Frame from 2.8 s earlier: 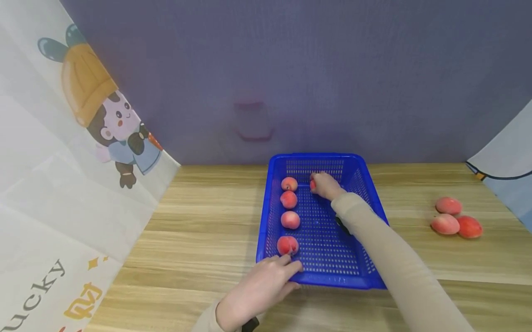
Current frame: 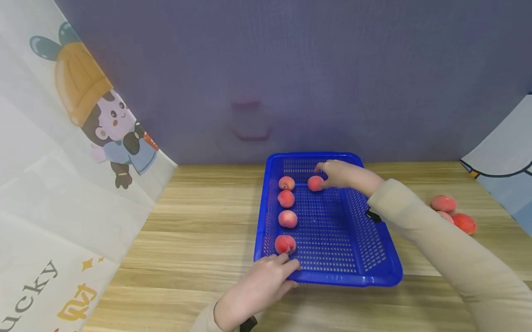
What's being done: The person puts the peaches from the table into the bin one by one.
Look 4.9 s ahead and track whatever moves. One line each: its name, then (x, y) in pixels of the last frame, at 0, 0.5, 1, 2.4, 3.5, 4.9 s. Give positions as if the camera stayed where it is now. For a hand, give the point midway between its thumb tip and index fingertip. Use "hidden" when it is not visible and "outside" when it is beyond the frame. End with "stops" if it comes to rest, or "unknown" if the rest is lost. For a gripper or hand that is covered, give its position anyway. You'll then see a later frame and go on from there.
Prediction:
right hand: (319, 179) (329, 179) (349, 174) (409, 184) (434, 209) (435, 222)

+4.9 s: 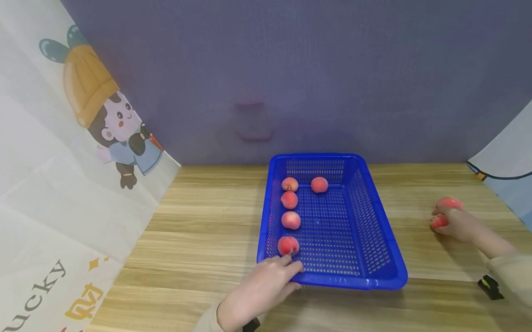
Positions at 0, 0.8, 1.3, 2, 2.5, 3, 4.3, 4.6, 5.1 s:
pale pink peach: (442, 221) (440, 221) (437, 218) (431, 204) (424, 191) (411, 181) (369, 164) (355, 166) (339, 172)
right hand: (440, 224) (440, 225) (437, 220) (430, 206) (422, 192) (410, 182) (369, 166) (355, 168) (340, 174)

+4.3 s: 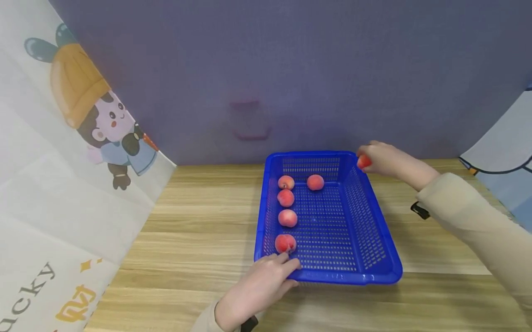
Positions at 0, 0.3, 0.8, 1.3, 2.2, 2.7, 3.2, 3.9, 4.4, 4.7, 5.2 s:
pale pink peach: (365, 161) (351, 164) (336, 170) (325, 175) (313, 188) (313, 193) (312, 197) (312, 197) stops
right hand: (365, 163) (351, 166) (336, 172) (324, 178) (316, 193) (314, 196) (312, 199) stops

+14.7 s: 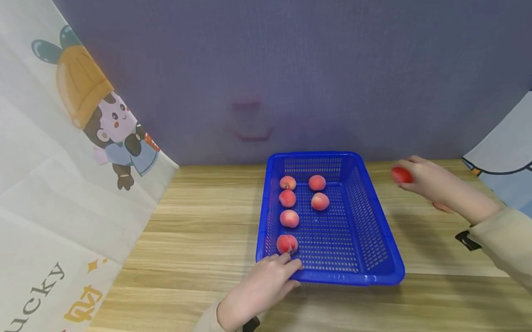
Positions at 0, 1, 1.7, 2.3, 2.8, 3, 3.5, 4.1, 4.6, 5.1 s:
deep red peach: (402, 175) (357, 172) (327, 194) (316, 205) (314, 212) (314, 214) (315, 218) stops
right hand: (401, 176) (357, 176) (327, 196) (316, 207) (311, 212) (311, 213) (313, 216) (315, 218) stops

